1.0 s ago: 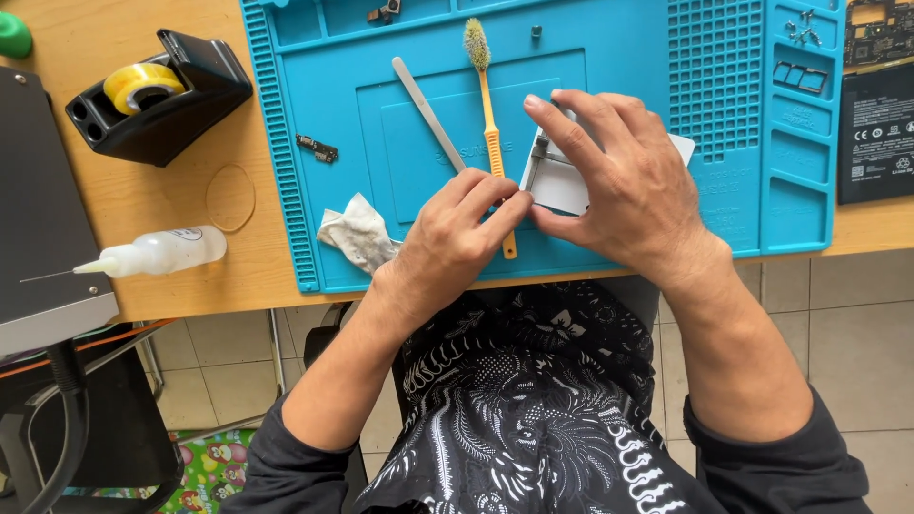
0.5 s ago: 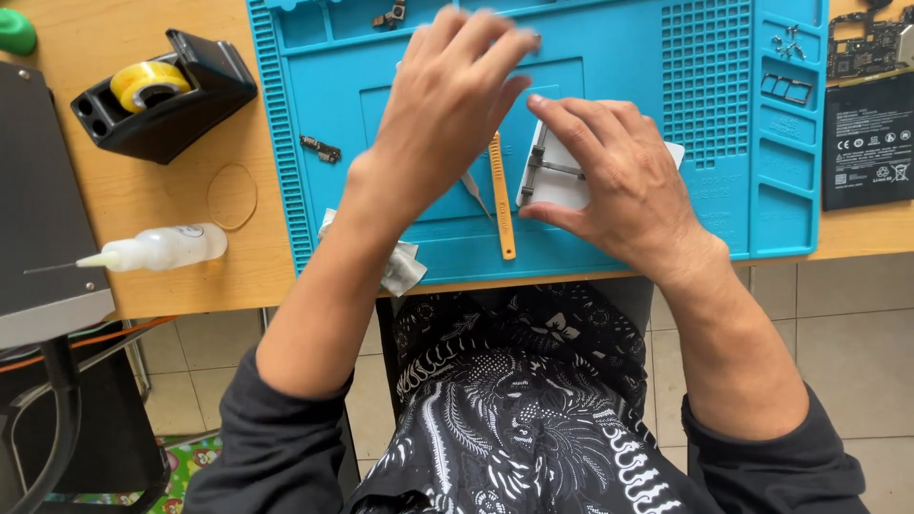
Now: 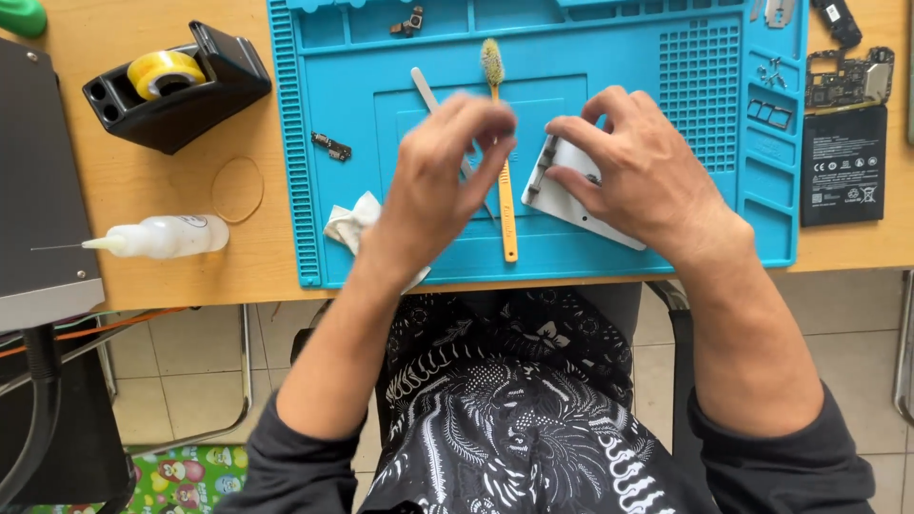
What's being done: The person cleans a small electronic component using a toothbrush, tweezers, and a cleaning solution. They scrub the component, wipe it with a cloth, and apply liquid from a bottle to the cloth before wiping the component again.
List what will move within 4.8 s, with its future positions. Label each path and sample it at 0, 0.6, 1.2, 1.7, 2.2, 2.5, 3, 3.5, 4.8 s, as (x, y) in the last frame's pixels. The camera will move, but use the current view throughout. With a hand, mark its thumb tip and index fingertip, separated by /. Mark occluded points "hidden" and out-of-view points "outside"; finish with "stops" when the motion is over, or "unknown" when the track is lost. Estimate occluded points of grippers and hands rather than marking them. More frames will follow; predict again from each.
silver metal circuit board holder: (593, 186) (607, 186) (598, 299) (587, 309) (580, 334) (574, 346) (583, 355) (590, 338) (552, 219)
left hand: (516, 135)/(512, 134) (515, 242)/(514, 229) (536, 331)/(529, 311) (528, 344)/(518, 322) (522, 382)/(513, 359) (517, 404)/(505, 383) (516, 407)/(504, 396) (518, 368)/(534, 338) (521, 230)/(532, 187)
right hand: (555, 170)/(555, 129) (583, 231)/(631, 131) (555, 353)/(647, 228) (547, 370)/(642, 237) (540, 404)/(635, 270) (539, 413)/(630, 282) (558, 423)/(624, 284) (579, 400)/(617, 267) (590, 272)/(686, 201)

